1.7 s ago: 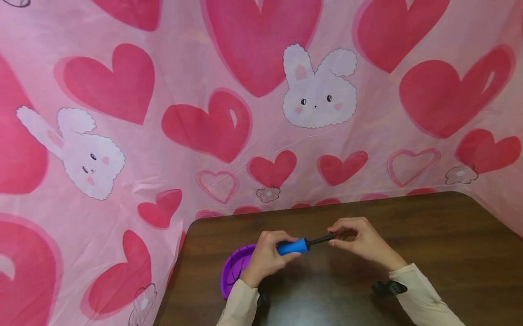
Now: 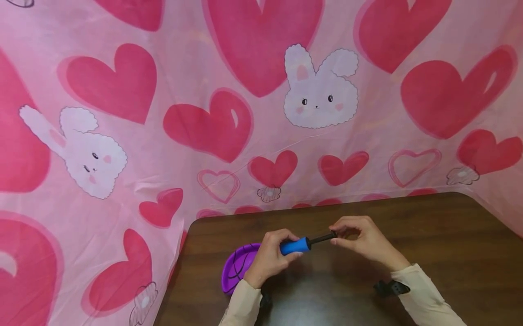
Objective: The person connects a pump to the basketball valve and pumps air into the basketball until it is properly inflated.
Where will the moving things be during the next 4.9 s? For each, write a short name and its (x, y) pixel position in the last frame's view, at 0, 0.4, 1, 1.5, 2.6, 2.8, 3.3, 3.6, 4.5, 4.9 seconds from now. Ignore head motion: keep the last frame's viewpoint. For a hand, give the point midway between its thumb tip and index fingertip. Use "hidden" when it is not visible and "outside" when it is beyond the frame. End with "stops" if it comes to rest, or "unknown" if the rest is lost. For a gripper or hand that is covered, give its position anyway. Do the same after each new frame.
right hand: (332, 238) (347, 228) (325, 236) (317, 245) (327, 238) (315, 245) (322, 242) (339, 231) (332, 234) (320, 243)

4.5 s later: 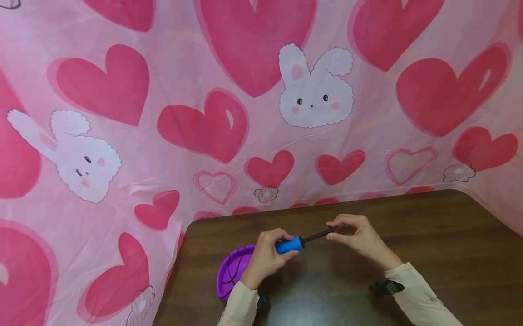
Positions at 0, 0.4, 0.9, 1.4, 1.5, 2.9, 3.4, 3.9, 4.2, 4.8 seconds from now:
right hand: (329, 234) (317, 243) (314, 246) (315, 245) (316, 244) (316, 243) (317, 245) (336, 230) (343, 224) (316, 243)

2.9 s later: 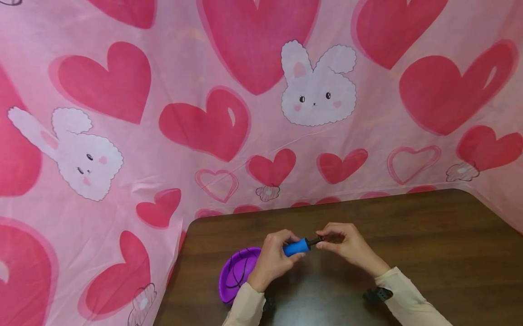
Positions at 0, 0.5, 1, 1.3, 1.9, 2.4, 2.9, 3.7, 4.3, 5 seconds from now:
right hand: (318, 242) (318, 244) (338, 229) (345, 223) (318, 242) (321, 242) (346, 226) (317, 245) (345, 229) (317, 247)

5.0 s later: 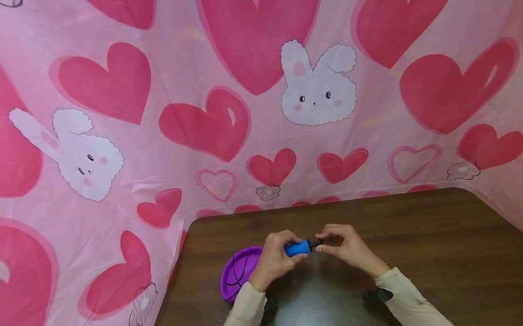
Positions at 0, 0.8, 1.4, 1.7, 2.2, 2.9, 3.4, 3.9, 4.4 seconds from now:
right hand: (317, 246) (342, 230) (319, 245) (337, 234) (334, 236) (336, 236) (334, 237) (326, 243) (336, 236)

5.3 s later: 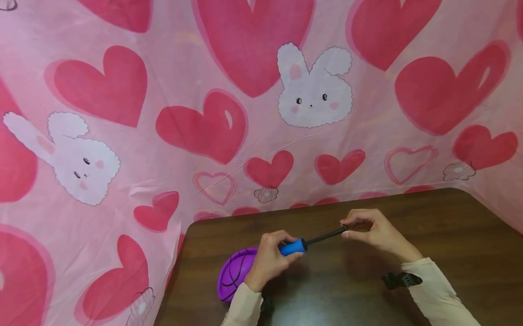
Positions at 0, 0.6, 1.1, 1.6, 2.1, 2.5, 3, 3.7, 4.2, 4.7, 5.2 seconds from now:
blue hand pump with black plunger: (295, 246) (300, 250) (297, 248) (300, 251) (302, 254) (301, 252) stops
right hand: (342, 234) (319, 248) (346, 233) (340, 243) (320, 255) (327, 249) (352, 239) (318, 252) (329, 246) (351, 237) (327, 245)

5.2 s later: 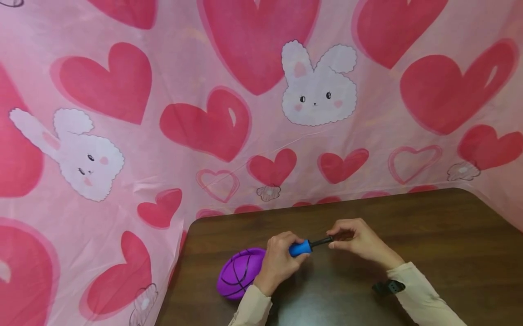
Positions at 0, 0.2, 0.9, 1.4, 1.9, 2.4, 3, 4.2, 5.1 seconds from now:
right hand: (330, 244) (320, 251) (338, 246) (353, 240) (330, 248) (322, 253) (351, 240) (322, 253) (355, 237)

